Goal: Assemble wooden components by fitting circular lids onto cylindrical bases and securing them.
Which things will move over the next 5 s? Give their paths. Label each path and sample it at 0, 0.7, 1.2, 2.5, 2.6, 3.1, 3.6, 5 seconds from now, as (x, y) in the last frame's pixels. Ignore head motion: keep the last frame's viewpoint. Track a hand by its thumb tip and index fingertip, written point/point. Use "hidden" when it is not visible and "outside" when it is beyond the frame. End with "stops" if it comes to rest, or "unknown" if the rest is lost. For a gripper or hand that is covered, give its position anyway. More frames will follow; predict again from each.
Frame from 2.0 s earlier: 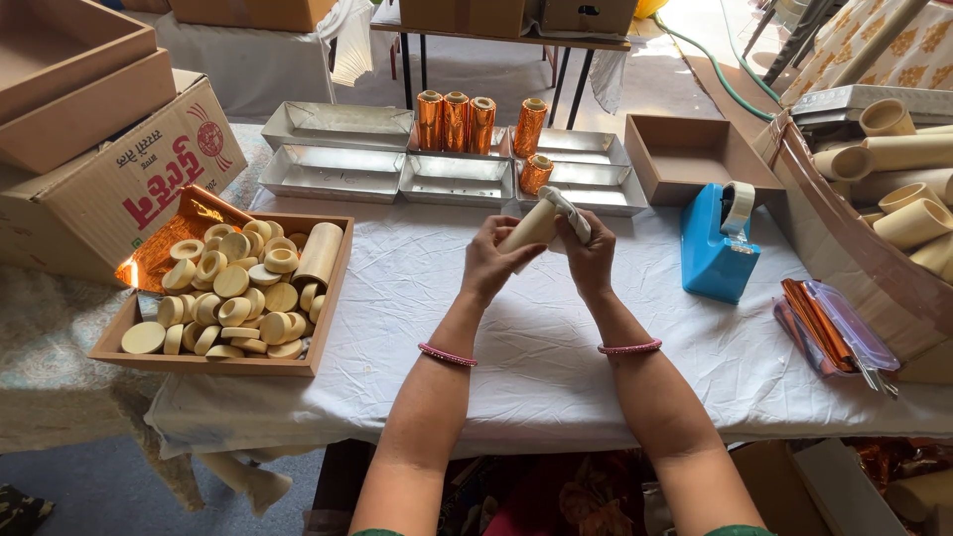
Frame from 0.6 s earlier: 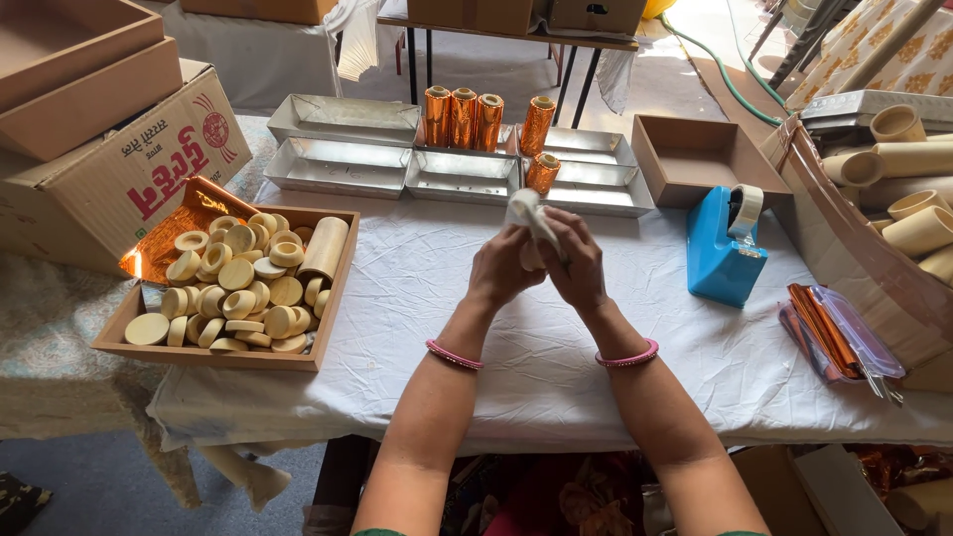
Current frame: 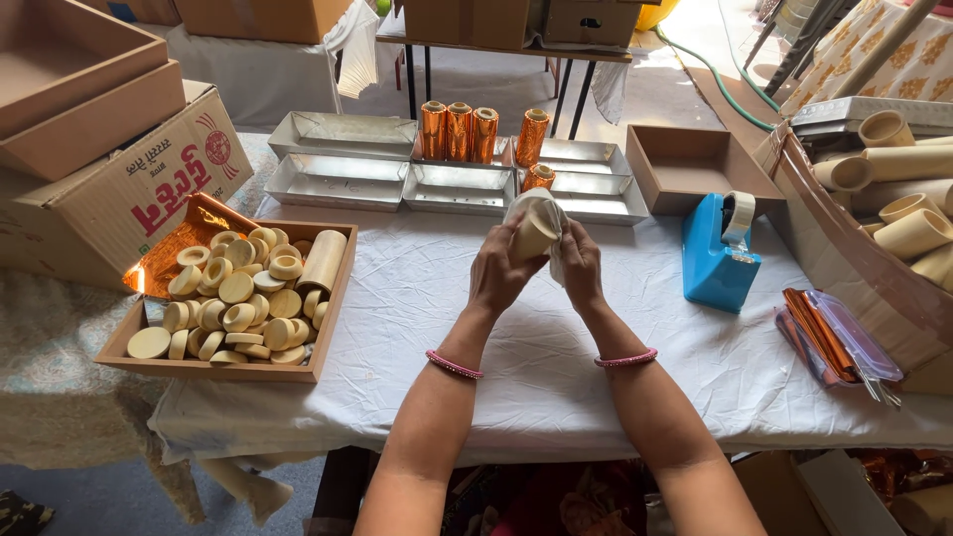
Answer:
pale wooden cylinder: (532, 235) (497, 235) (523, 248) (491, 230) (488, 231) (498, 253) (523, 255) (494, 246)
small white cloth: (546, 220) (516, 233) (527, 223) (527, 259) (528, 263) (506, 241) (527, 233) (518, 232)
left hand: (542, 258)/(526, 216) (477, 224)/(483, 211) (542, 272)/(524, 233) (496, 225)/(453, 203) (498, 226)/(453, 202) (487, 229)/(486, 218) (542, 271)/(528, 236) (507, 243)/(505, 226)
right hand: (565, 227)/(548, 224) (514, 255)/(513, 224) (541, 236)/(535, 218) (530, 244)/(526, 231) (531, 248)/(523, 237) (506, 263)/(503, 228) (541, 245)/(527, 233) (525, 249)/(523, 227)

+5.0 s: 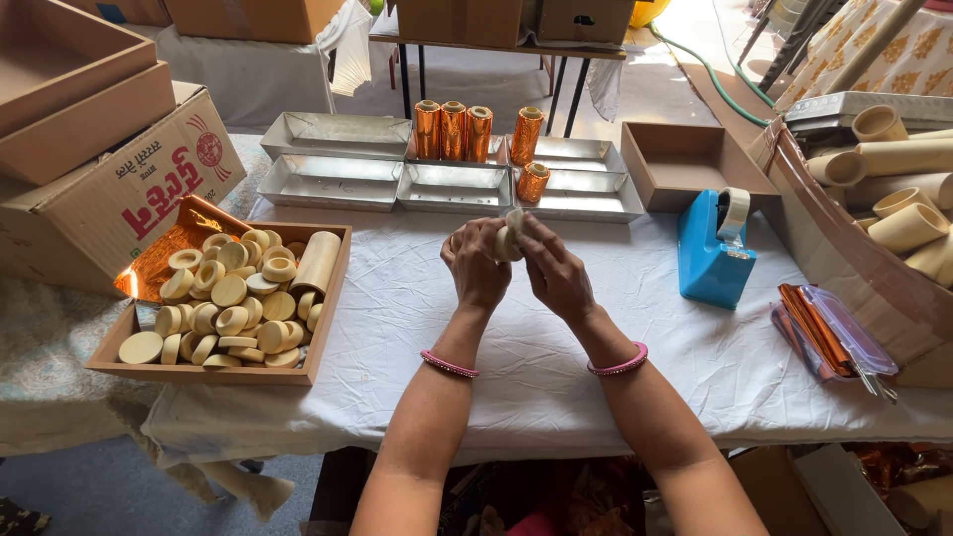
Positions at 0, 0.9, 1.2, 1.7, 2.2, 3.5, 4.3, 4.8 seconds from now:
pale wooden cylinder: (493, 243) (504, 251) (518, 260) (524, 268) (531, 268) (522, 264) (524, 254) (539, 269)
small white cloth: (517, 228) (509, 232) (541, 219) (538, 222) (554, 227) (534, 226) (534, 229) (567, 225)
left hand: (506, 239)/(504, 222) (490, 225)/(505, 218) (514, 225)/(526, 219) (523, 232)/(530, 229) (543, 249)/(538, 231) (513, 228)/(530, 225) (517, 236)/(526, 224) (540, 243)/(545, 237)
right hand: (524, 246)/(521, 223) (487, 283)/(484, 242) (532, 245)/(543, 207) (534, 244)/(540, 210) (561, 231)/(558, 203) (530, 249)/(536, 207) (537, 247)/(532, 232) (558, 237)/(566, 225)

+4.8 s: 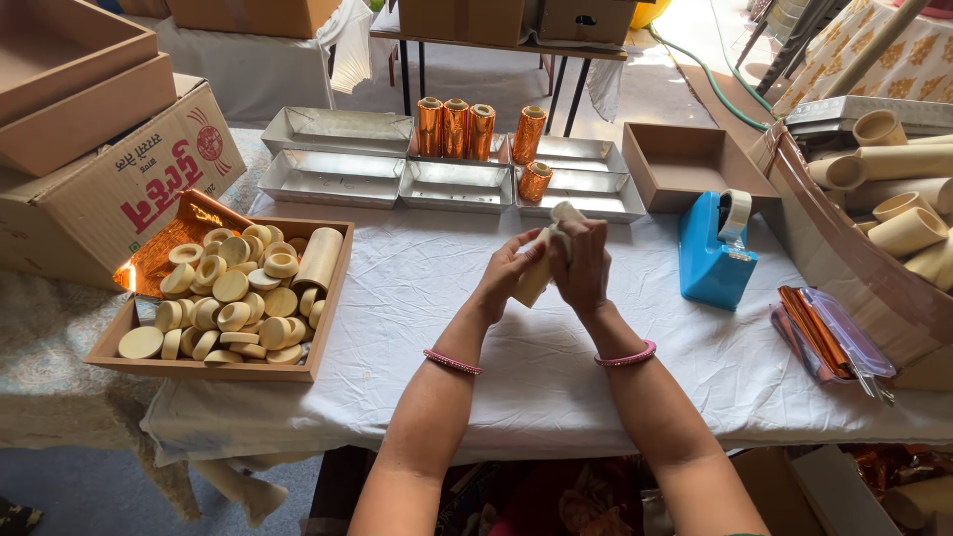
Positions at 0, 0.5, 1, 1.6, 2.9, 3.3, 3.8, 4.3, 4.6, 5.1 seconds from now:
pale wooden cylinder: (536, 268) (534, 268) (502, 260) (499, 258) (496, 258) (517, 253) (526, 260) (537, 264) (489, 264) (520, 266)
small white cloth: (564, 225) (552, 252) (509, 245) (507, 235) (499, 233) (538, 217) (543, 219) (588, 210) (496, 242) (539, 214)
left hand: (538, 242)/(542, 236) (535, 247)/(546, 244) (484, 223)/(514, 222) (489, 226)/(513, 220) (488, 229)/(510, 226) (504, 228)/(522, 224) (522, 232)/(535, 224) (536, 241)/(543, 231) (473, 231)/(499, 225) (518, 237)/(527, 234)
right hand: (555, 236)/(563, 224) (556, 229)/(569, 215) (494, 270)/(498, 227) (491, 268)/(478, 239) (493, 276)/(485, 243) (522, 269)/(528, 215) (531, 267)/(537, 213) (550, 258)/(574, 202) (479, 324)/(475, 256) (527, 257)/(529, 224)

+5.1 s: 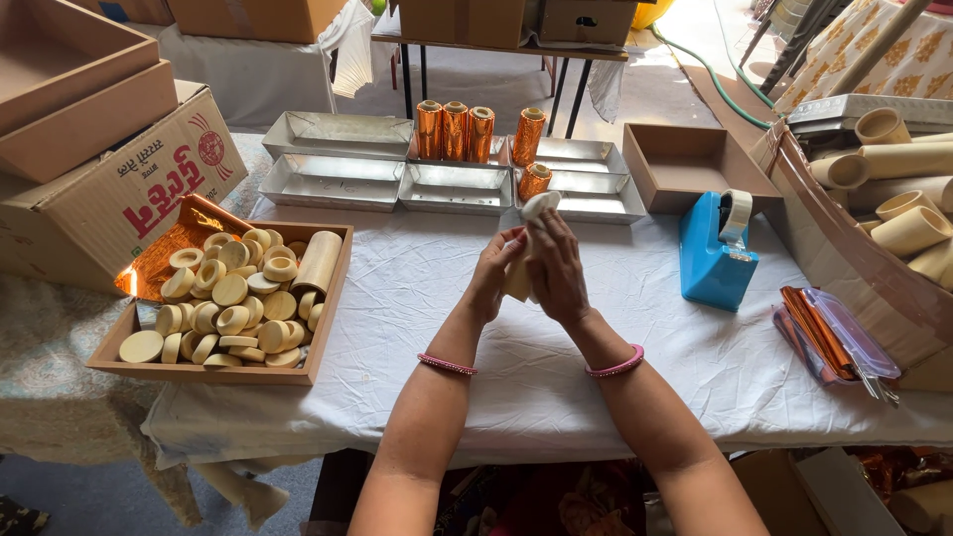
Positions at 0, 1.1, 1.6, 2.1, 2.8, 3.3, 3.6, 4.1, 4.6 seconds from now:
pale wooden cylinder: (523, 265) (533, 261) (504, 251) (519, 247) (493, 246) (485, 240) (490, 245) stops
small white cloth: (541, 213) (551, 220) (521, 224) (538, 232) (523, 248) (520, 253) (534, 242) (528, 249) (526, 229)
left hand: (520, 237)/(529, 233) (535, 240)/(536, 233) (491, 227)/(516, 223) (543, 256)/(522, 226) (502, 245)/(505, 227) (497, 242)/(496, 222) (504, 255)/(511, 231) (504, 253)/(509, 232) (500, 249)/(505, 227)
right hand: (528, 255)/(531, 223) (551, 235)/(549, 207) (511, 264)/(514, 225) (533, 243)/(540, 226) (522, 259)/(511, 247) (525, 260)/(522, 260) (535, 247)/(531, 248) (523, 257)/(525, 261) (525, 258)/(519, 244)

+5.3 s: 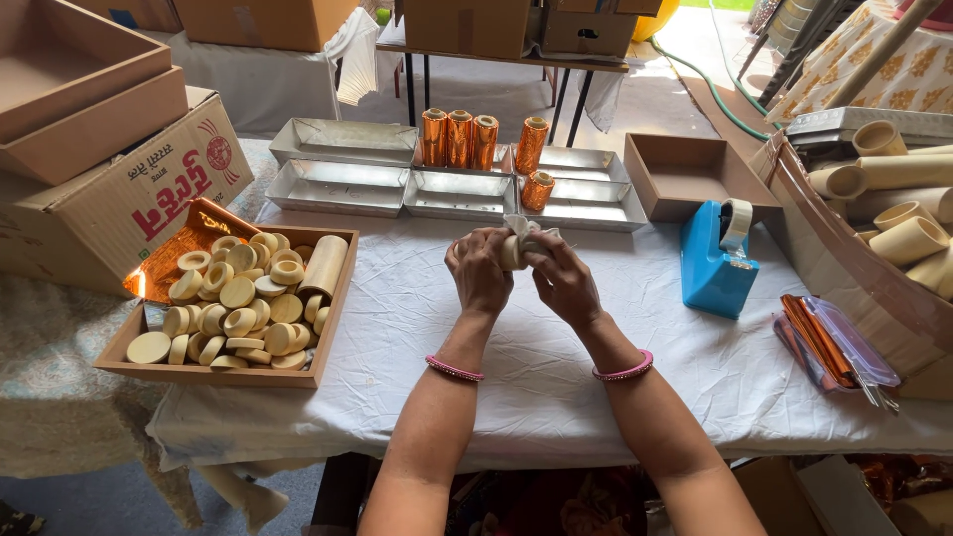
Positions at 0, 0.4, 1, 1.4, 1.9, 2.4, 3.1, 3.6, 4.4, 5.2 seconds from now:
pale wooden cylinder: (494, 252) (490, 247) (491, 250) (490, 250) (494, 252) (493, 252) (494, 250) (503, 246) (516, 260) (491, 238)
small white cloth: (527, 238) (524, 248) (526, 243) (523, 239) (529, 238) (523, 241) (528, 234) (540, 240) (535, 233) (492, 251)
left hand: (508, 252)/(509, 232) (507, 249)/(504, 230) (511, 253)/(511, 234) (509, 254)/(511, 234) (510, 254)/(512, 235) (507, 255)/(510, 235) (507, 254)/(512, 233) (524, 241)/(493, 218) (504, 233)/(516, 232) (473, 224)/(493, 217)
right hand: (531, 260)/(525, 253) (523, 269)/(516, 263) (527, 268)/(521, 264) (521, 268)/(518, 262) (528, 264)/(524, 257) (521, 266)/(520, 253) (528, 262)/(526, 252) (535, 258)/(543, 240) (522, 265)/(522, 248) (495, 292)/(488, 280)

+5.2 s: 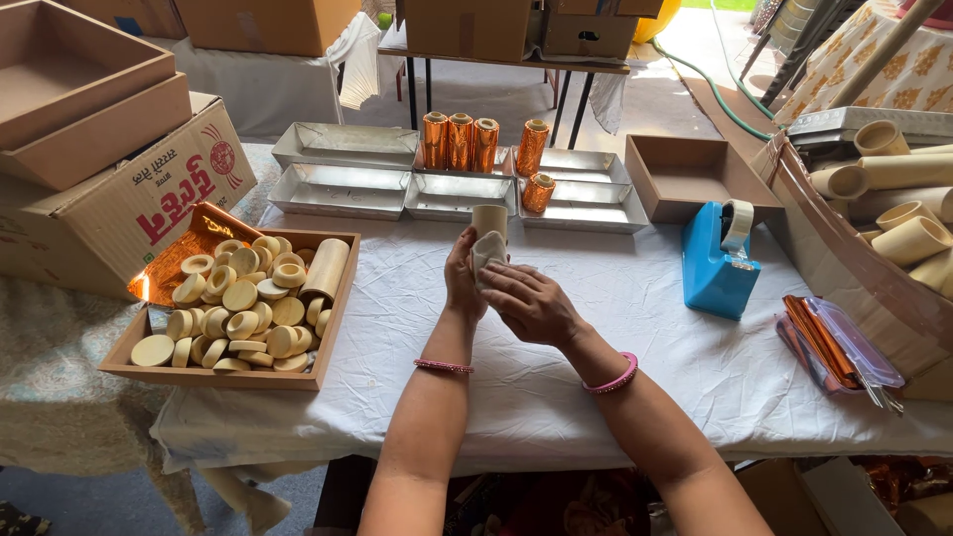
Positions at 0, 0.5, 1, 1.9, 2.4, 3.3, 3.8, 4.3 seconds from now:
pale wooden cylinder: (488, 244) (486, 245) (494, 246) (510, 252) (504, 253) (514, 260) stops
small white cloth: (490, 258) (493, 254) (497, 252) (521, 241) (515, 241) (532, 233) (526, 240) (534, 240)
left hand: (471, 230)/(490, 224) (474, 231)/(491, 229) (475, 232)/(489, 223) (498, 240)/(508, 234) (494, 240)/(505, 235) (500, 242)/(520, 243) (501, 244)/(518, 244) (507, 246)/(519, 245)
right hand: (493, 298)/(486, 286) (496, 294)/(489, 281) (498, 292)/(491, 277) (518, 277)/(514, 260) (513, 281)/(505, 266) (526, 270)/(519, 256) (527, 275)/(516, 263) (534, 271)/(526, 254)

